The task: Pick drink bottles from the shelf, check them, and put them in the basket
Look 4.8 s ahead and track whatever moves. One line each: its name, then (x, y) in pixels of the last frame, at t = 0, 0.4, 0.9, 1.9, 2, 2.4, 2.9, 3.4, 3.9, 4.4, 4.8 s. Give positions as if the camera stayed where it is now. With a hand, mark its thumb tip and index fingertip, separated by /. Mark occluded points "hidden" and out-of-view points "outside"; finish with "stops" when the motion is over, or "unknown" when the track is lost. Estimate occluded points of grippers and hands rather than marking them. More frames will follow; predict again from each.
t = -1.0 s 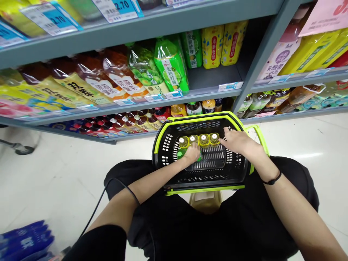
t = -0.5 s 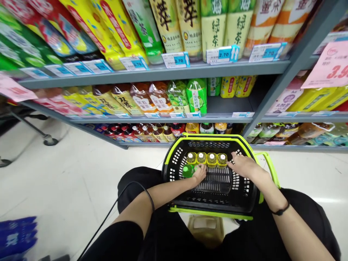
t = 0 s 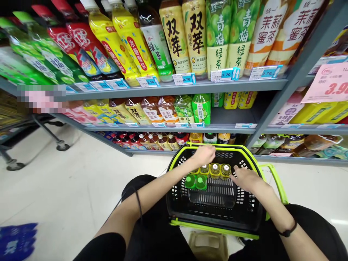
green kumquat lemon drink bottle: (201, 109) (201, 109) (206, 109) (215, 146) (210, 152) (206, 157) (205, 158) (201, 152) (201, 151) (204, 152) (202, 155)
left hand: (213, 153)/(212, 153) (210, 109)/(198, 94) (212, 112)/(199, 93) (211, 139)/(205, 117) (204, 141)/(201, 124) (200, 151)/(201, 131) (203, 152)/(203, 135) (194, 137)/(201, 131) (181, 131)/(201, 130) (190, 138)/(200, 134) (190, 133)/(200, 137)
right hand: (231, 174)/(235, 172) (229, 177)/(232, 173) (228, 177)/(231, 173) (224, 145)/(206, 156) (219, 151)/(198, 165) (217, 155)/(203, 163) unknown

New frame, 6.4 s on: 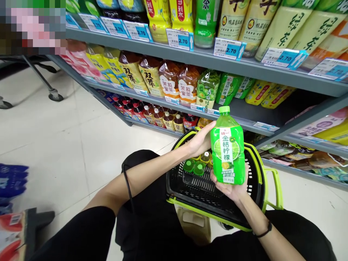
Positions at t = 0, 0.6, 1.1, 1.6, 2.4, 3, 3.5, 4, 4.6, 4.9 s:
green kumquat lemon drink bottle: (227, 148) (207, 158) (212, 152) (232, 148) (220, 178) (213, 174) (211, 174) stops
left hand: (216, 120)/(230, 127) (210, 119)/(228, 127) (207, 112)/(233, 124) (223, 125)/(230, 121) (228, 184)/(227, 169) (216, 181)/(215, 169) (216, 176)/(212, 167) (223, 139)/(220, 137) (237, 92)/(234, 80) (241, 92)/(234, 80)
right hand: (243, 159)/(214, 165) (207, 180)/(227, 156) (224, 176)/(219, 159) (238, 160)/(218, 177) (239, 167)/(242, 167) (242, 172)/(243, 171) (242, 172)/(242, 172) (237, 175)/(238, 172) (234, 176)/(234, 174) (233, 175)/(232, 174)

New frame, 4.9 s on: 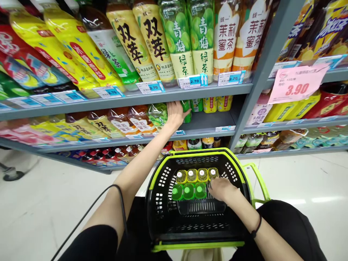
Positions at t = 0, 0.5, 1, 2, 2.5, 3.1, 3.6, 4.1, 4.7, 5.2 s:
green kumquat lemon drink bottle: (185, 112) (196, 122) (191, 159) (193, 178) (178, 169) (179, 176) (177, 177) (179, 176) (184, 166) (179, 167)
left hand: (191, 108)/(181, 101) (202, 128)/(203, 120) (183, 158)/(169, 129) (182, 191)/(173, 151) (160, 173)/(164, 136) (158, 188)/(174, 146) (149, 197)/(174, 151) (164, 163)/(176, 152) (164, 148)/(171, 150) (158, 144)/(172, 145)
right hand: (211, 188)/(213, 186) (211, 185)/(214, 183) (207, 159)/(194, 165) (201, 171)/(192, 179) (188, 184)/(189, 172) (184, 196)/(196, 172) (182, 197)/(195, 171) (180, 203)/(188, 185) (200, 164)/(191, 167) (182, 193)/(197, 156)

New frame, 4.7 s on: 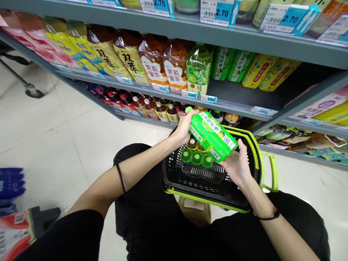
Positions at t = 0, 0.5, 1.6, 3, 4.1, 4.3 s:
green kumquat lemon drink bottle: (212, 135) (210, 134) (214, 131) (249, 144) (223, 169) (222, 170)
left hand: (199, 109)/(202, 115) (197, 102)/(207, 109) (201, 99)/(209, 105) (254, 133)/(244, 131) (225, 176)/(227, 171) (223, 174)/(225, 168)
right hand: (237, 138)/(219, 138) (212, 159)/(236, 129) (228, 143)/(209, 159) (263, 136)/(262, 136) (252, 153)/(251, 151) (251, 153)/(251, 152)

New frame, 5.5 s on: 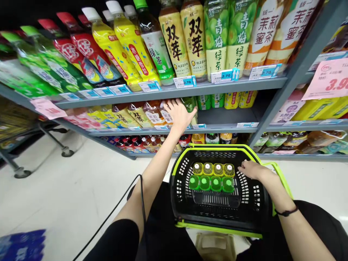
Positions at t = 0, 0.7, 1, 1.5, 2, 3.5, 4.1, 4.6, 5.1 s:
green plum tea bottle: (190, 110) (214, 116) (215, 134) (213, 161) (213, 162) (213, 169) (215, 165) (212, 164) (215, 165)
left hand: (195, 107)/(180, 98) (220, 124)/(220, 110) (224, 157)/(217, 118) (210, 163)/(208, 134) (206, 167)/(207, 134) (199, 143)/(206, 144) (209, 160)/(207, 149) (205, 164)/(207, 144) (206, 171)/(213, 146)
right hand: (238, 166)/(242, 168) (240, 162)/(242, 165) (229, 145)/(222, 149) (218, 155)/(207, 165) (219, 156)/(209, 164) (214, 166)/(200, 181) (221, 164)/(209, 168) (220, 163)/(209, 166) (221, 165)/(215, 167)

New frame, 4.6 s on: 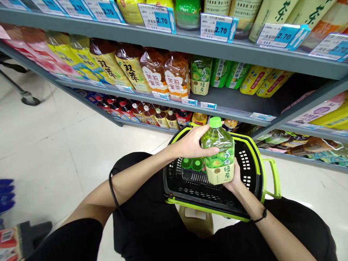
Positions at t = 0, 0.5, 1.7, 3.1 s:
green plum tea bottle: (218, 152) (221, 155) (215, 141) (219, 137)
left hand: (220, 154)/(223, 130) (218, 162)/(235, 135) (207, 117)/(207, 125) (202, 109)/(213, 112)
right hand: (230, 154)/(214, 154) (229, 156)/(220, 156) (235, 151)/(216, 149) (247, 147)/(225, 143)

